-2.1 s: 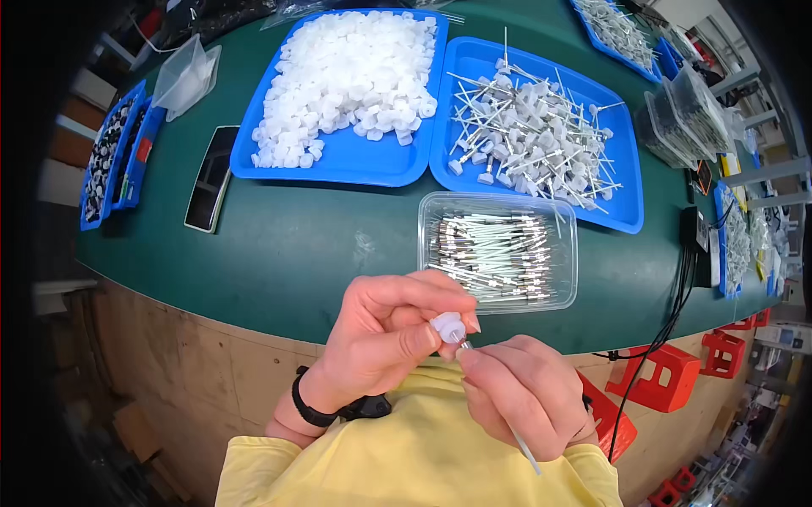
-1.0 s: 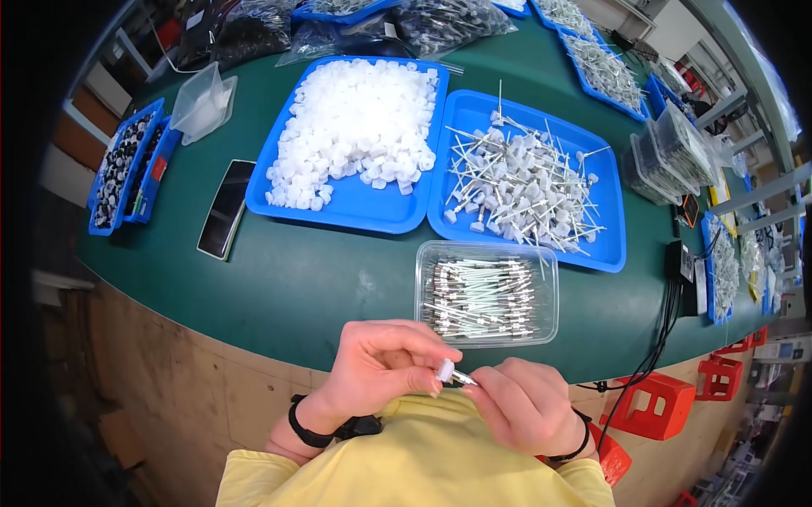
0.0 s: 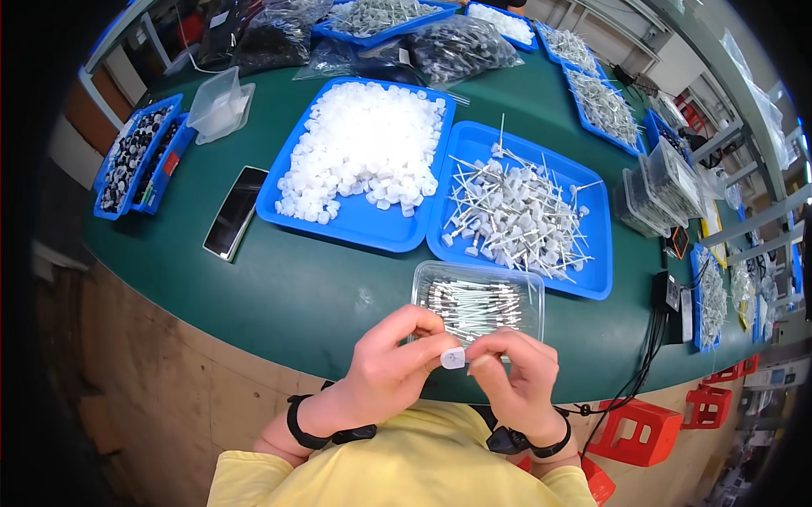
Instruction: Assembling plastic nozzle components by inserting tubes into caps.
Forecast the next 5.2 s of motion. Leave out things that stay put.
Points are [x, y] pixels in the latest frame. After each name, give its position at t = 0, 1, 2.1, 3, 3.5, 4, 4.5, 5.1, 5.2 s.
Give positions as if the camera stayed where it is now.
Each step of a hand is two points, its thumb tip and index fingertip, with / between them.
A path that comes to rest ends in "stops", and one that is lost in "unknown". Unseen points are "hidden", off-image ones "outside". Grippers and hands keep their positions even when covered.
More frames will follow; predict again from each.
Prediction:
white plastic cap: [453, 359] [585, 272] hidden hidden hidden hidden hidden hidden hidden
white plastic cap: hidden hidden hidden [360, 312] [431, 357] [442, 374] [430, 350] [436, 368] [433, 370]
thin tube with metal tip: hidden hidden hidden [510, 288] [494, 398] [455, 403] [454, 367] [496, 387] [495, 390]
left hand: [444, 356]/[453, 341] [408, 239]/[417, 218] [367, 211]/[373, 196] [361, 312]/[368, 295] [423, 357]/[451, 340] [433, 365]/[475, 352] [419, 343]/[450, 345] [424, 371]/[455, 353] [424, 371]/[453, 353]
right hand: [476, 354]/[474, 351] [592, 274]/[587, 275] [469, 306]/[472, 300] [509, 312]/[512, 282] [515, 409]/[476, 392] [449, 423]/[443, 406] [454, 381]/[449, 354] [491, 375]/[473, 363] [484, 383]/[465, 377]

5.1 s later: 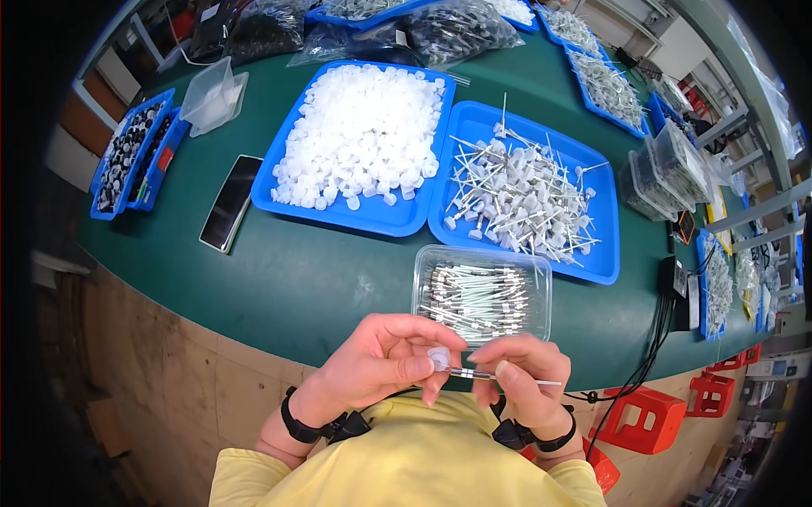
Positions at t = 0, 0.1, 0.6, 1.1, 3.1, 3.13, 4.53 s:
white plastic cap: [439, 359] [436, 361] [443, 364] [438, 363] [418, 367] stops
thin tube with metal tip: [502, 378] [502, 381] [531, 379] [521, 383] [474, 425] [474, 425] [477, 433]
left hand: [426, 362]/[460, 342] [427, 362]/[457, 342] [434, 367]/[463, 344] [432, 369]/[454, 341] [416, 376]/[434, 345] stops
right hand: [497, 365]/[478, 352] [490, 373]/[470, 367] [493, 381]/[491, 362] [482, 383]/[476, 368] [448, 387]/[462, 374] [448, 387]/[462, 373] [444, 392]/[453, 376]

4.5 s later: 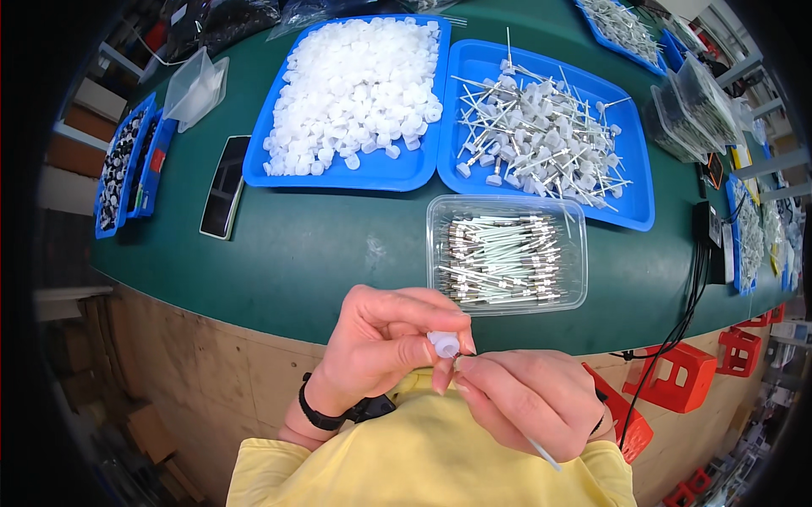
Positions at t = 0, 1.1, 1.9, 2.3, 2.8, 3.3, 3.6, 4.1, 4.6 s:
white plastic cap: [444, 343] [444, 345] [451, 323] [464, 319] [511, 309] [545, 265] [563, 240] [560, 244] hidden
thin tube with metal tip: [507, 416] [481, 358] [472, 333] hidden hidden hidden [563, 278] [548, 284] hidden
white plastic cap: hidden hidden hidden hidden hidden hidden [342, 135] [334, 246] [364, 253]
left hand: [428, 352]/[456, 319] [443, 361]/[450, 324] [462, 345]/[468, 316] [434, 321]/[441, 303] [440, 303]/[449, 266] [367, 134]/[370, 124] [345, 140]/[344, 131] [327, 249]/[339, 228] [357, 258]/[372, 235]
right hand: [467, 375]/[475, 357] [478, 363]/[494, 347] [458, 344]/[461, 321] [455, 338]/[475, 310] [526, 287]/[515, 283] [624, 170]/[636, 146] [584, 194]/[588, 173] [571, 284]/[553, 269] [554, 246]/[543, 230]

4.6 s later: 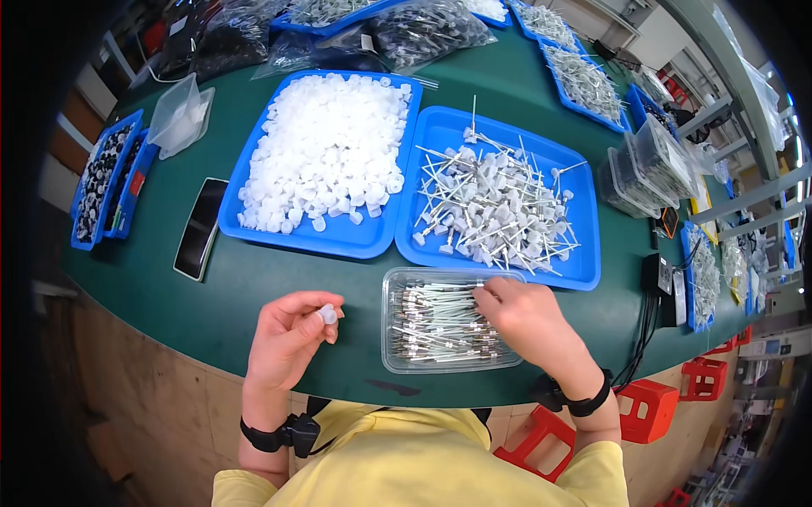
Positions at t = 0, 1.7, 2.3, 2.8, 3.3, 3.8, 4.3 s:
white plastic cap: [327, 313] [397, 385] [392, 384] [395, 384] [393, 389] [385, 381] [379, 385]
thin tube with metal tip: hidden [482, 407] [466, 429] [469, 433] [457, 441] [441, 442] [436, 443]
left hand: [321, 318]/[335, 297] [379, 390]/[412, 360] [374, 390]/[402, 363] [376, 389]/[401, 362] [376, 395]/[400, 368] [373, 390]/[388, 361] [369, 395]/[381, 366]
right hand: [499, 309]/[489, 295] [439, 407]/[447, 396] [429, 411]/[445, 401] [436, 412]/[453, 403] [429, 426]/[442, 411] [416, 423]/[431, 407] [407, 426]/[422, 410]

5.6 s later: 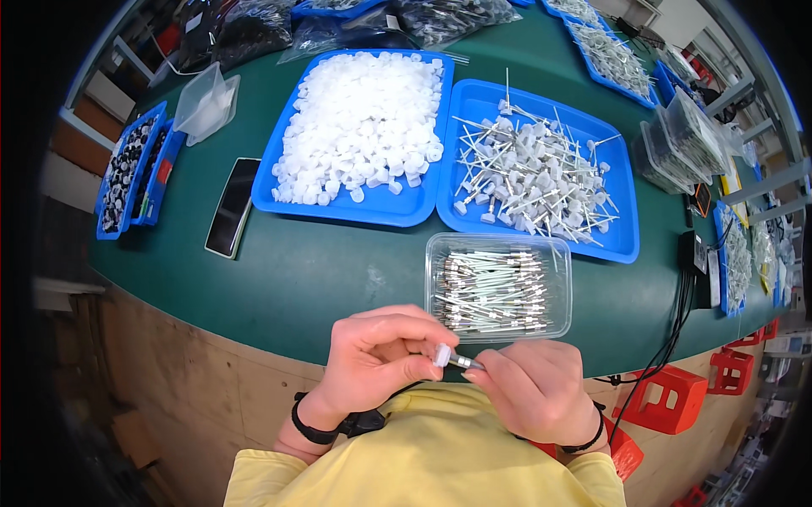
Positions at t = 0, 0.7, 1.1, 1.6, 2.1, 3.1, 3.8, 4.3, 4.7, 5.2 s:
white plastic cap: [441, 355] [437, 348] [456, 348] [463, 350] [607, 206] hidden hidden hidden hidden hidden
white plastic cap: hidden hidden hidden hidden hidden [396, 297] [463, 344] [459, 349] [456, 358] [450, 359]
thin tube with metal tip: hidden hidden hidden hidden hidden [521, 246] [553, 337] [549, 347] [543, 368] [519, 406]
left hand: [441, 368]/[450, 335] [455, 372]/[466, 337] [443, 347]/[451, 329] [442, 349]/[454, 335] [372, 190]/[376, 169] [386, 298]/[391, 287] [449, 339]/[472, 323] [442, 351]/[472, 328] [444, 367]/[466, 342] [437, 365]/[460, 342]
right hand: [473, 372]/[490, 359] [458, 361]/[463, 349] [469, 343]/[474, 337] [468, 347]/[470, 341] [616, 213]/[617, 211] [528, 286]/[528, 266] [506, 356]/[529, 327] [501, 364]/[516, 344] [488, 376]/[504, 356] [484, 395]/[487, 375]

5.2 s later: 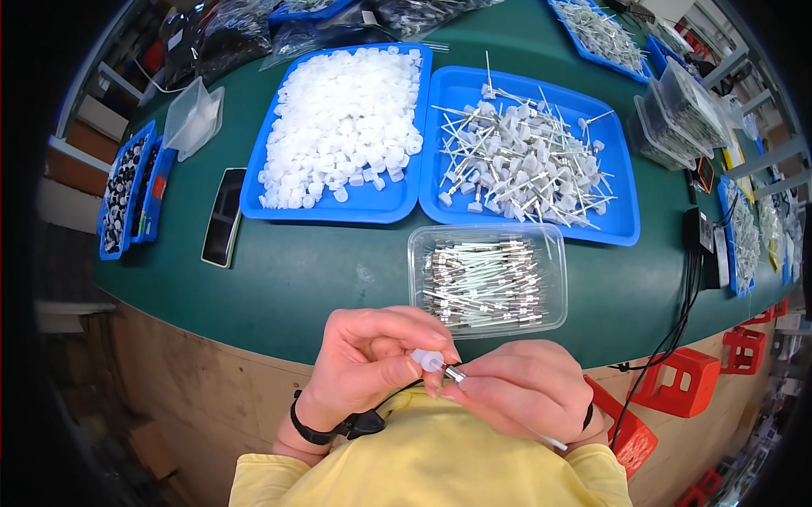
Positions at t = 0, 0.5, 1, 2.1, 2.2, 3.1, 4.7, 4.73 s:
white plastic cap: [428, 360] [421, 359] [416, 362] [411, 356] [413, 356] [419, 343] [443, 356] [446, 359]
thin tube with metal tip: [502, 408] [488, 413] [490, 415] [478, 417] [479, 414] [481, 361] hidden hidden
left hand: [414, 366]/[436, 341] [406, 368]/[426, 340] [400, 372]/[417, 342] [406, 360]/[418, 336] [410, 358]/[421, 335] [420, 354]/[426, 317] [433, 350]/[438, 333] [434, 350]/[439, 335]
right hand: [467, 396]/[466, 376] [448, 391]/[463, 376] [448, 396]/[456, 374] [437, 384]/[450, 369] [435, 382]/[448, 368] [484, 384]/[492, 337] [466, 355]/[473, 339] [464, 357]/[471, 343]

